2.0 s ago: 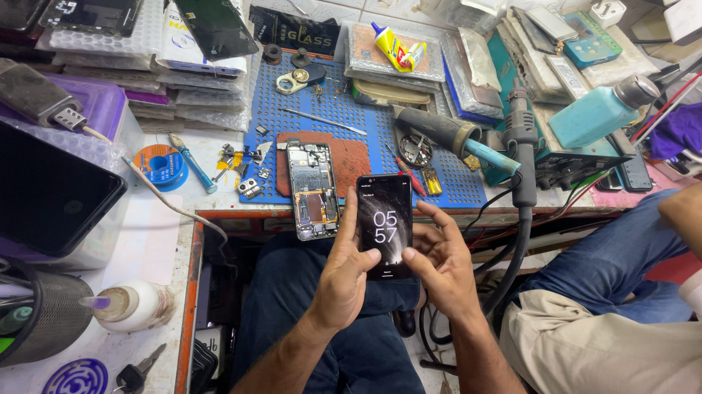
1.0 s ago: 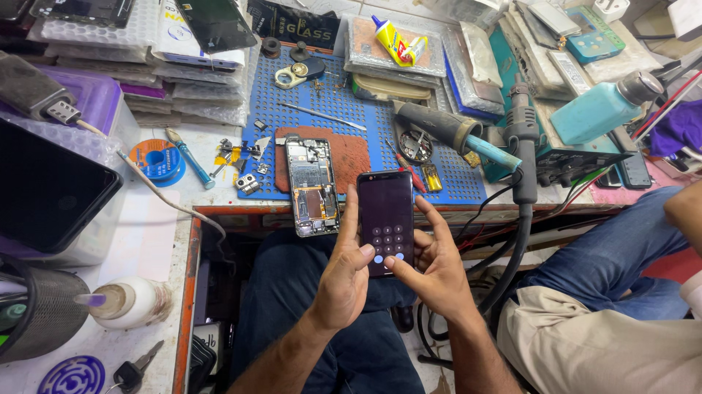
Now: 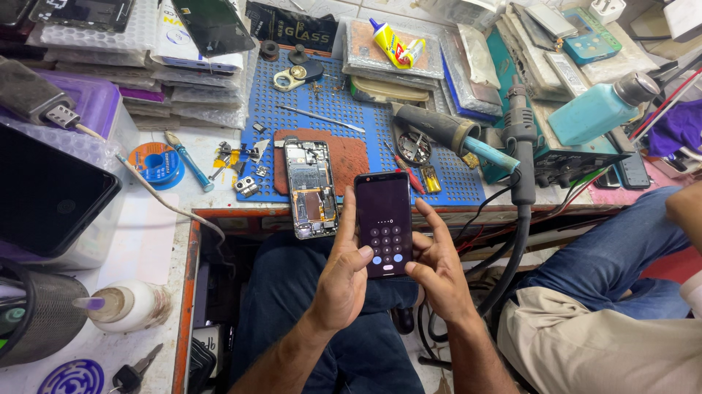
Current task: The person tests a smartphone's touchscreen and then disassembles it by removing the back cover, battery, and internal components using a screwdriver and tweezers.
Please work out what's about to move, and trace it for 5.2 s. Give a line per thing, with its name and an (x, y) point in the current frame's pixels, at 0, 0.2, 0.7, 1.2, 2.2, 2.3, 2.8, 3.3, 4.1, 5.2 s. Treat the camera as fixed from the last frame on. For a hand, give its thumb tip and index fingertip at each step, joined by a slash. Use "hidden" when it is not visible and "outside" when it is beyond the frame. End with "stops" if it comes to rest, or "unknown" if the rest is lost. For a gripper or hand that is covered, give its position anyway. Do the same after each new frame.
black smartphone with open back: (384, 224) (383, 224) (383, 223) (380, 227) (377, 252) (377, 254) (375, 249) (387, 236) (376, 246) (380, 250)
left hand: (366, 252)/(355, 192) (366, 253)/(355, 191) (367, 253)/(355, 190) (371, 250)/(350, 191) (366, 246)/(389, 221) (364, 258)/(373, 201) (377, 248)/(362, 200) (402, 257)/(349, 198) (341, 221)/(403, 211) (350, 232)/(405, 215)
right hand: (406, 267)/(421, 200) (410, 268)/(421, 201) (401, 267)/(421, 201) (402, 273)/(424, 207) (401, 269)/(403, 244) (406, 265)/(409, 237) (408, 269)/(410, 243) (415, 264)/(416, 239) (397, 283)/(400, 270) (393, 280)/(397, 266)

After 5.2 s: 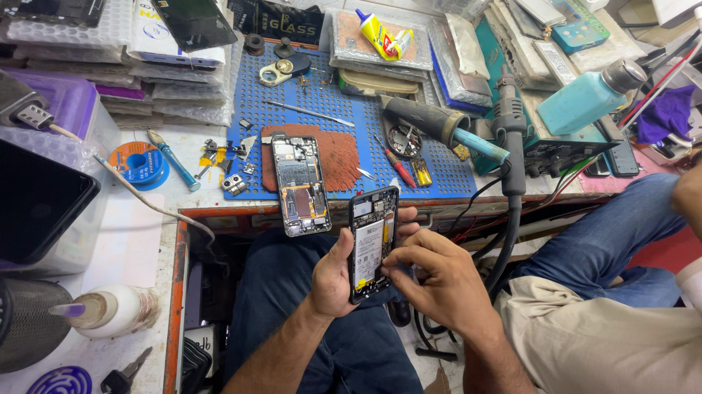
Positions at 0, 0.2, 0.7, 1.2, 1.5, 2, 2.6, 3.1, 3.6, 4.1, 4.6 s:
left hand: (342, 227)/(397, 207) (341, 228)/(399, 208) (346, 228)/(400, 208) (339, 220)/(396, 204) (342, 222)/(397, 204) (345, 224)/(397, 205) (325, 212)/(384, 197) (333, 222)/(388, 199) (334, 218)/(389, 201) (342, 213)/(395, 205) (358, 221)/(403, 225)
right hand: (387, 273)/(391, 259) (387, 273)/(390, 259) (390, 274)/(394, 260) (395, 260)/(398, 246) (391, 258)/(391, 245) (389, 260)/(394, 243) (402, 264)/(401, 252) (395, 266)/(390, 250) (401, 259)/(406, 251) (405, 264)/(392, 249) (420, 270)/(393, 261)

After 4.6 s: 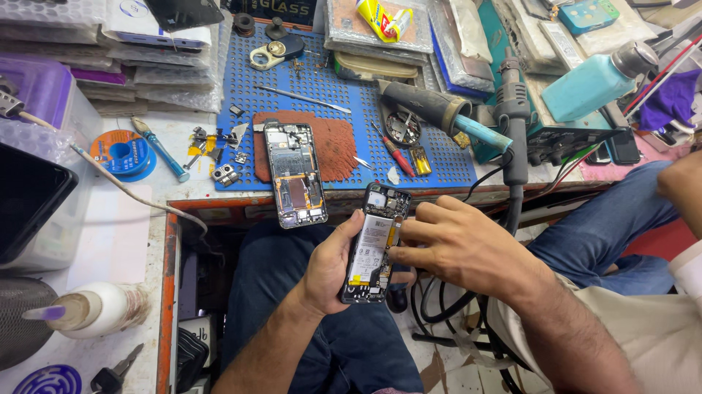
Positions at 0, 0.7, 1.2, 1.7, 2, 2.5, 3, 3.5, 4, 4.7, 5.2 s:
left hand: (356, 212)/(403, 216) (354, 212)/(400, 216) (339, 207)/(394, 202) (338, 216)/(395, 201) (338, 220)/(395, 203) (333, 217)/(391, 201) (335, 213)/(394, 199) (331, 207)/(390, 194) (333, 211)/(389, 198) (350, 225)/(394, 221) (356, 228)/(402, 221)
right hand: (420, 263)/(391, 253) (416, 264)/(392, 256) (420, 258)/(407, 238) (401, 263)/(415, 226) (400, 254)/(412, 227) (407, 252)/(410, 236) (414, 252)/(419, 232) (433, 238)/(437, 221) (423, 222)/(420, 206) (391, 235)/(394, 217) (392, 234)/(395, 217)

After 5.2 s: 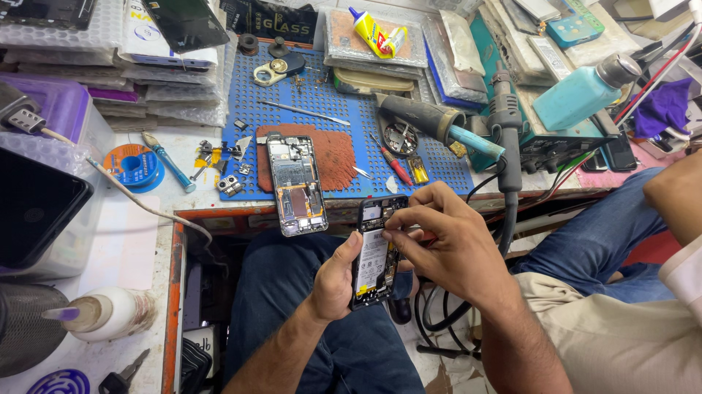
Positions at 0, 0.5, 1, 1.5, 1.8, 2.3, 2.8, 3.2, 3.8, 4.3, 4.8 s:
black smartphone with open back: (378, 252) (377, 250) (374, 250) (363, 239) (359, 240) (360, 242) (361, 242) (361, 243) (362, 243) (356, 240) (356, 241)
white phone battery with yellow tab: (372, 260) (372, 260) (369, 258) (359, 243) (356, 244) (358, 247) (358, 247) (359, 247) (363, 243) (352, 209) (354, 202)
left hand: (355, 234)/(400, 226) (355, 231)/(400, 227) (351, 224)/(396, 221) (331, 215)/(378, 209) (324, 215)/(375, 204) (326, 215)/(376, 213) (328, 216)/(376, 215) (328, 215)/(377, 216) (327, 213)/(376, 215) (314, 210)/(375, 215) (313, 211)/(372, 200)
right hand: (390, 238)/(392, 222) (388, 240)/(378, 213) (378, 227)/(374, 211) (390, 252)/(388, 224) (364, 290)/(360, 234) (358, 285)/(353, 219) (357, 282)/(353, 218) (359, 283)/(353, 218) (367, 274)/(359, 209) (381, 217)/(377, 197) (375, 180)/(377, 133)

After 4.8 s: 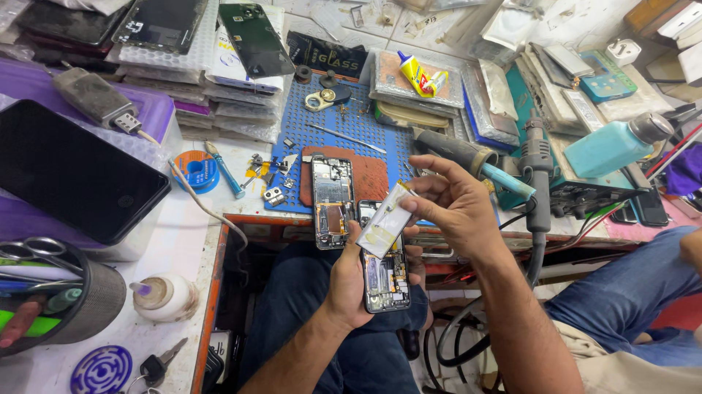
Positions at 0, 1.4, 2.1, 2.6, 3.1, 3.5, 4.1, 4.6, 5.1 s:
black smartphone with open back: (384, 257) (384, 252) (380, 252) (376, 247) stops
narrow phone motherboard: hidden (400, 239) (396, 239) (391, 233) stops
left hand: (348, 224)/(402, 221) (346, 220)/(415, 219) (339, 223)/(403, 214) (334, 226)/(391, 206) (328, 230)/(383, 202) (334, 242)/(384, 207) (328, 233)/(380, 204) (396, 256)/(386, 218) (402, 255)/(385, 220)
right hand: (409, 202)/(414, 160) (394, 294)/(399, 274) (419, 284)/(440, 250) (404, 287)/(415, 262) (420, 284)/(421, 265) (392, 280)/(408, 259) (405, 282)/(410, 262) (394, 278)/(414, 256) (397, 277)/(426, 251)

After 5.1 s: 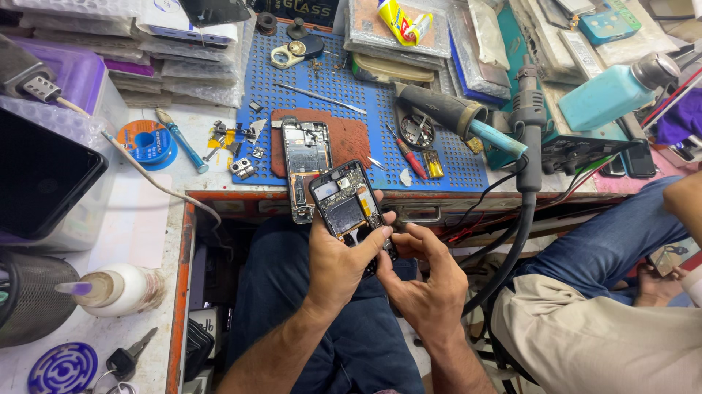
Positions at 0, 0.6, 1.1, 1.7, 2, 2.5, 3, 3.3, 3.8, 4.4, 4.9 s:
black smartphone with open back: (353, 220) (352, 217) (354, 216) (355, 214) (353, 214) (354, 215) (351, 212) (339, 212) (334, 209) (312, 203) (335, 202)
narrow phone motherboard: (369, 204) (368, 203) (370, 201) (371, 202) (367, 201) (370, 203) (370, 200) (369, 166) outside outside outside
left hand: (387, 228)/(368, 190) (392, 229)/(304, 174) (378, 232)/(305, 172) (372, 232)/(307, 175) (369, 232)/(303, 176) (373, 233)/(306, 176) (370, 237)/(296, 177) (348, 236)/(287, 174) (338, 232)/(287, 163) (279, 211)/(275, 149) (294, 189)/(307, 141)
right hand: (382, 251)/(412, 223) (384, 251)/(420, 224) (382, 250)/(423, 222) (384, 245)/(411, 224) (382, 243)/(408, 221) (386, 240)/(415, 222) (386, 236)/(422, 222) (391, 208)/(439, 186) outside (350, 37)/outside (380, 249)/(372, 220)

